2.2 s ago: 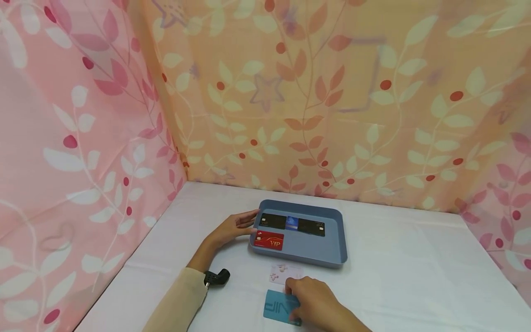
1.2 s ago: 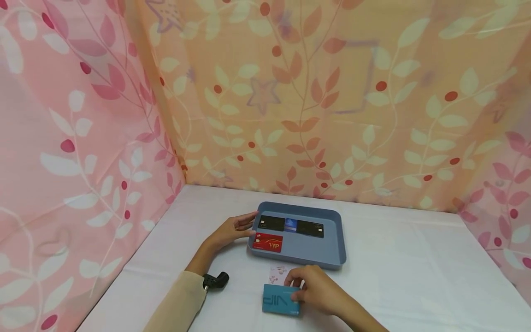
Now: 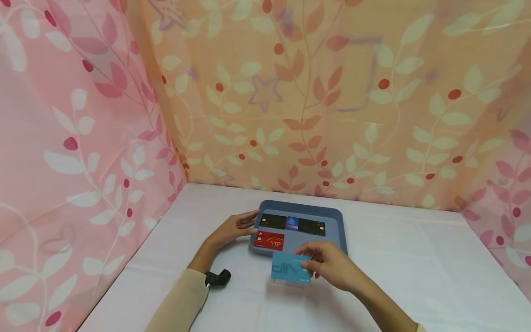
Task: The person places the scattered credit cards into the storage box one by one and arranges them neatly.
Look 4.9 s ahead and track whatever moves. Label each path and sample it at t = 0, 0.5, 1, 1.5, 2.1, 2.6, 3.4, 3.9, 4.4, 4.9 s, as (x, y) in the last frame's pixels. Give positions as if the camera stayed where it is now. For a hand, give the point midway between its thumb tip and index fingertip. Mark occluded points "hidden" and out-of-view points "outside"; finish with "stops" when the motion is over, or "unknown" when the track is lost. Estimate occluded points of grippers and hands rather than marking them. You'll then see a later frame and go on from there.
teal VIP card: (290, 267) (296, 254) (301, 242) (302, 234) (301, 235) (301, 240) (300, 243) stops
right hand: (296, 262) (302, 249) (307, 236) (309, 228) (308, 230) (306, 234) stops

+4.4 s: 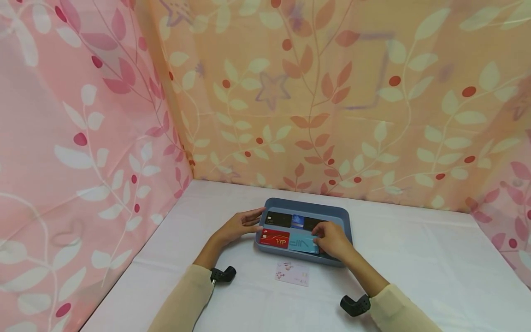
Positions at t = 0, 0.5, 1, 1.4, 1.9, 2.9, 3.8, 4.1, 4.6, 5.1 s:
pale pink floral card: (292, 273) (292, 273) (292, 273) (292, 273) (292, 273) (292, 273) (289, 281) (290, 287) (294, 287) (295, 286)
right hand: (312, 239) (313, 236) (315, 234) (309, 243) (297, 254) (288, 291) (288, 291) (290, 291) (292, 289) (296, 291)

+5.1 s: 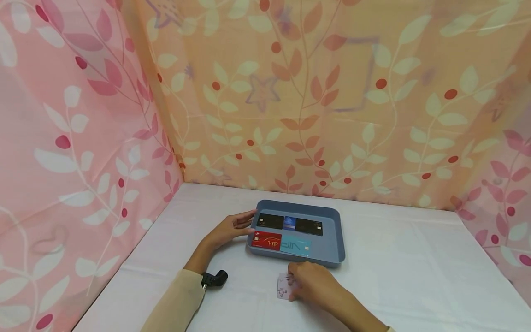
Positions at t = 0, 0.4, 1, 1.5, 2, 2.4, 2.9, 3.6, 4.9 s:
pale pink floral card: (287, 287) (291, 287) (294, 287) (292, 286) (292, 282) (294, 280) (303, 265) (316, 244) (319, 241)
right hand: (289, 292) (294, 288) (293, 283) (291, 281) (293, 276) (294, 274) (304, 259) (317, 239) (319, 236)

